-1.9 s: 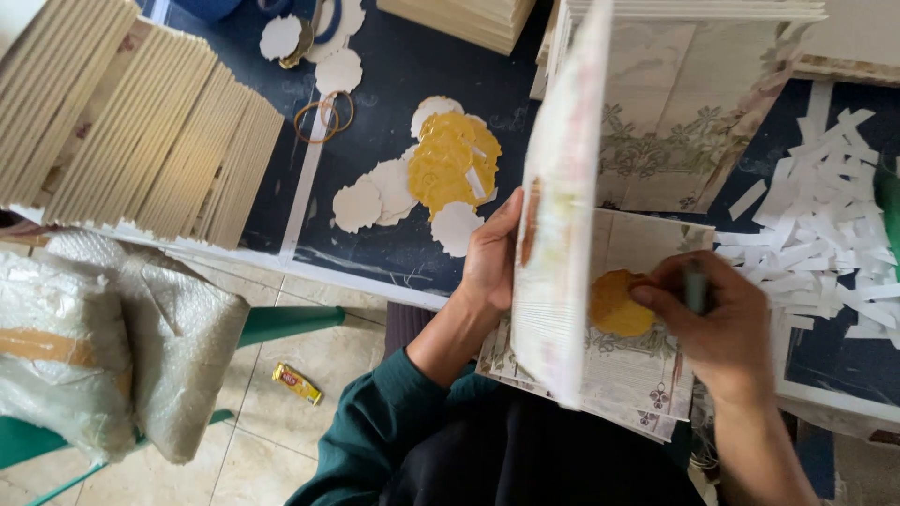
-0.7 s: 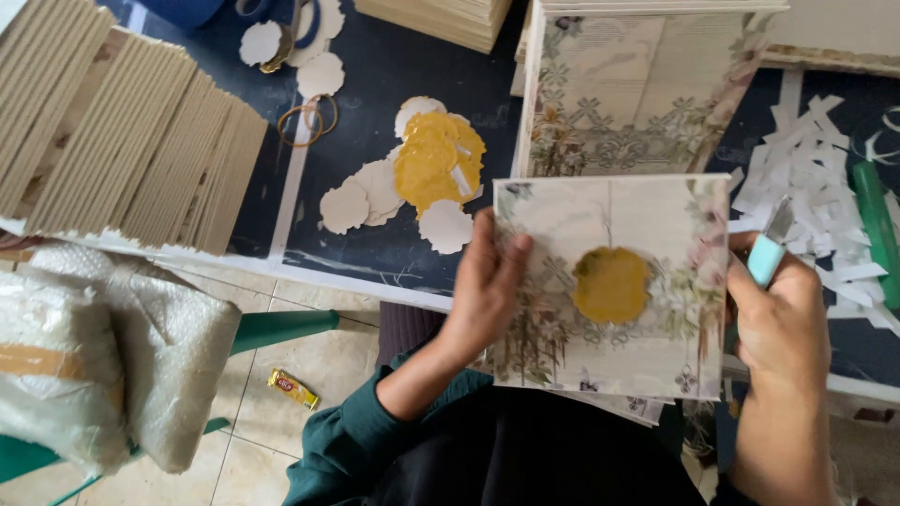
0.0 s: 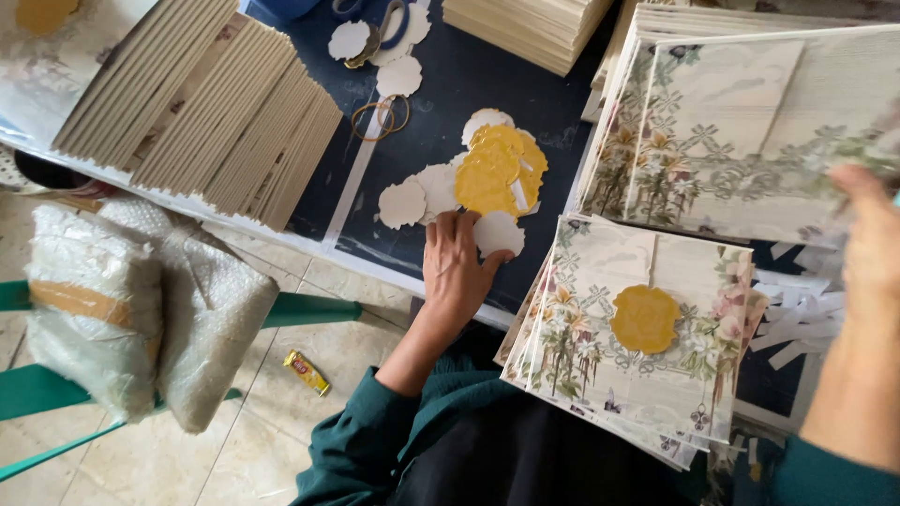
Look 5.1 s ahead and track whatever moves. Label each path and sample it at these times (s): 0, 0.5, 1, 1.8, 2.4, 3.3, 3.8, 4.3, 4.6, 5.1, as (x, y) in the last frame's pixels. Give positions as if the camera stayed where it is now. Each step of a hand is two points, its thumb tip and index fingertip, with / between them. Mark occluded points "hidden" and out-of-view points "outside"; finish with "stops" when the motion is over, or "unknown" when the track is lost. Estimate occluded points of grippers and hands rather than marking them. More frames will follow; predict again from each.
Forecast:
light blue craft knife: (809, 251) (796, 419) (657, 343) (728, 356) (688, 321) (824, 188) (867, 425) (684, 356) (682, 318) (682, 348)
floral invitation card: (698, 208) (660, 345) (638, 332) (638, 332) (638, 332) (638, 332) (638, 332) hidden hidden hidden
floral invitation card: hidden (725, 151) (725, 151) (725, 151) (725, 151) (728, 150) (779, 236) (648, 331) stops
gold scalloped seal: (498, 235) (529, 231) (656, 325) (668, 301) (635, 323) (631, 327) (631, 327) hidden hidden hidden
gold scalloped seal: hidden hidden hidden hidden hidden hidden (476, 204) (637, 296) (655, 303) (685, 297)
left hand: (506, 257)/(473, 222) (516, 249)/(508, 223) (645, 345)/(649, 340) (670, 324)/(659, 266) (614, 317)/(586, 326) (539, 228)/(511, 212) (478, 218)/(469, 221) (607, 299)/(642, 295) (637, 318)/(663, 309) (672, 329)/(687, 271)

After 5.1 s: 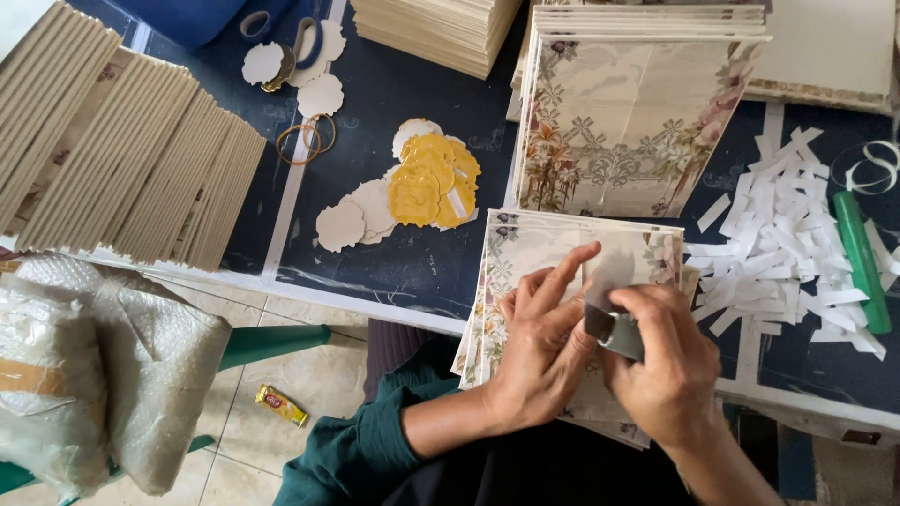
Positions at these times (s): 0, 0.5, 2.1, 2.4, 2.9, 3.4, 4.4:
light blue craft knife: (616, 330) (646, 306) hidden (723, 384) (703, 337) (596, 304) (642, 327)
floral invitation card: (633, 129) (633, 129) hidden (594, 342) (580, 334) stops
gold scalloped seal: (609, 281) (592, 311) hidden hidden hidden hidden hidden
gold scalloped seal: hidden hidden hidden hidden (446, 193) (575, 287) (582, 324)
left hand: (596, 316)/(607, 256) (568, 313)/(546, 325) (434, 230)/(432, 185) (440, 222)/(419, 182) (442, 223)/(434, 197) (577, 306)/(575, 330) (558, 319)/(536, 327)

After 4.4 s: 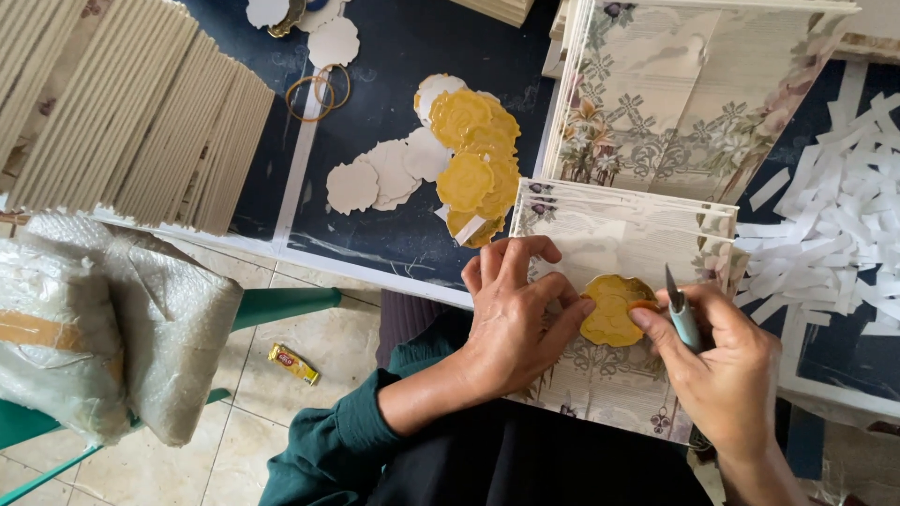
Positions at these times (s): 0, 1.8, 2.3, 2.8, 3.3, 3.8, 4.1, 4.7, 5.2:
light blue craft knife: (682, 315) hidden (658, 303) (862, 291) (778, 323) (712, 301) (689, 292) (870, 129) (825, 363)
floral invitation card: (696, 105) hidden (636, 311) (636, 311) (636, 311) (636, 311) (636, 311) (636, 311) hidden
floral invitation card: hidden hidden (743, 103) (743, 103) (743, 103) (743, 103) (743, 103) (752, 83) (663, 317)
gold scalloped seal: hidden hidden (631, 266) (656, 278) (673, 299) (639, 308) (632, 303) (638, 302) hidden
left hand: (591, 303)/(565, 310) (442, 155)/(443, 178) (644, 307)/(640, 325) (656, 309)/(632, 336) (654, 299)/(630, 270) (622, 301)/(591, 311) (649, 330)/(583, 294) (524, 212)/(496, 179) (484, 171)/(487, 172)

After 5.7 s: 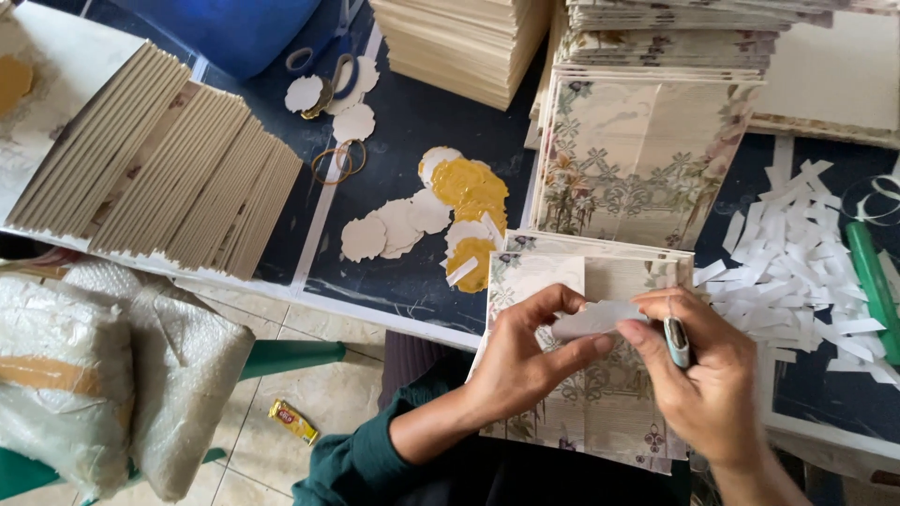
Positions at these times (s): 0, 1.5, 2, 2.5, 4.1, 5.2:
light blue craft knife: (676, 339) (707, 335) (643, 352) (633, 340) (756, 415) (783, 287)
floral invitation card: (643, 163) (643, 163) (643, 163) (643, 163) (617, 365) (596, 353)
gold scalloped seal: (598, 320) (636, 325) (583, 341) (584, 346) hidden hidden
left hand: (604, 338)/(583, 322) (598, 436)/(574, 328) (568, 334)/(545, 339) (576, 345)/(542, 348) (453, 224)/(450, 205) (448, 219)/(444, 227)
right hand: (626, 329)/(636, 325) (653, 323)/(672, 311) (608, 350)/(618, 325) (601, 338)/(624, 336) (707, 396)/(724, 392) (723, 303)/(736, 253)

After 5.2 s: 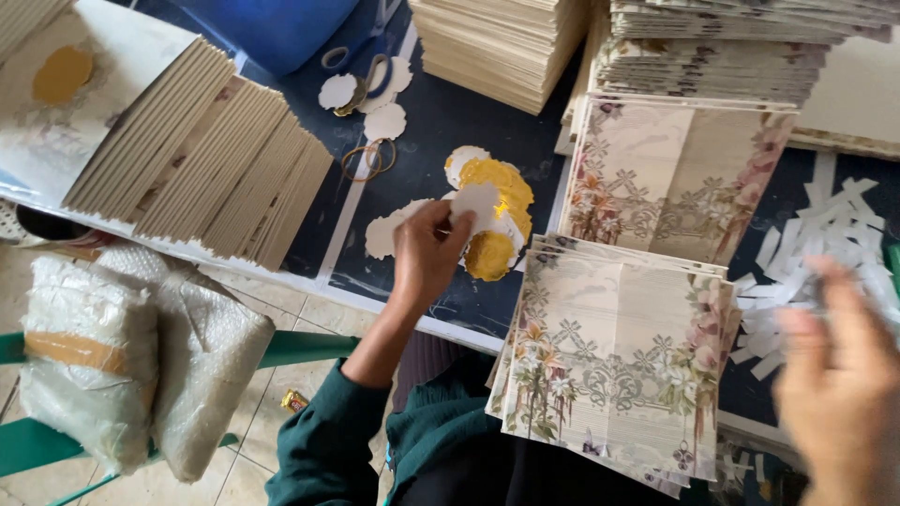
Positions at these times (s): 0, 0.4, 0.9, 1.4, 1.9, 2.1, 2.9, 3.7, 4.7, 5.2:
light blue craft knife: (818, 299) (761, 328) (696, 362) (692, 356) (665, 353) (656, 352) (859, 279) (850, 363) (842, 318) (750, 354)
floral invitation card: (675, 180) (675, 180) (675, 180) (675, 180) (675, 180) (675, 180) (762, 146) (696, 281) (629, 337) (629, 337)
gold scalloped seal: (475, 208) (616, 289) (646, 306) (627, 349) (614, 355) (612, 356) (622, 351) hidden hidden hidden
gold scalloped seal: (489, 254) (489, 254) (489, 254) (489, 254) (489, 254) (489, 254) (491, 238) (469, 227) (636, 312) (675, 330)
left hand: (473, 218)/(468, 225) (614, 316)/(611, 315) (631, 330)/(642, 267) (601, 339)/(578, 344) (599, 347)/(567, 354) (627, 368)/(566, 338) (499, 265)/(482, 261) (479, 246)/(471, 224) (623, 337)/(633, 363) (631, 330)/(614, 309)
right hand: (753, 314)/(769, 263) (640, 322)/(658, 263) (643, 351)/(703, 317) (645, 354)/(661, 329) (630, 358)/(660, 333) (628, 361)/(655, 328) (834, 193)/(838, 182) (806, 317)/(812, 325) (803, 321)/(843, 313) (688, 337)/(720, 322)

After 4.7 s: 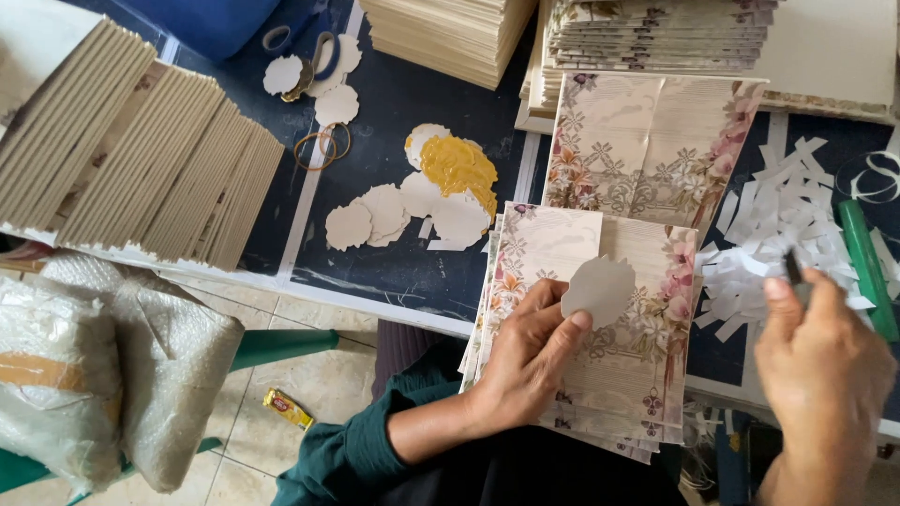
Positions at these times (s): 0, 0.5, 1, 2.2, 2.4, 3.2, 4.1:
light blue craft knife: (797, 280) (711, 324) (649, 308) (791, 403) (812, 417) (601, 279) (638, 349)
floral invitation card: (650, 152) (650, 152) (650, 152) (695, 277) (698, 284) (593, 325) (593, 325)
gold scalloped seal: (599, 291) (639, 305) (599, 314) (606, 310) hidden hidden hidden
gold scalloped seal: hidden hidden hidden (461, 211) (461, 209) (579, 231) (623, 260)
left hand: (584, 319)/(598, 343) (593, 311)/(577, 289) (567, 307)/(546, 323) (469, 229)/(438, 212) (453, 215)/(433, 201) (561, 254)/(552, 260) (619, 299)/(568, 308)
right hand: (761, 286)/(798, 274) (651, 312)/(681, 294) (611, 312)/(640, 299) unknown

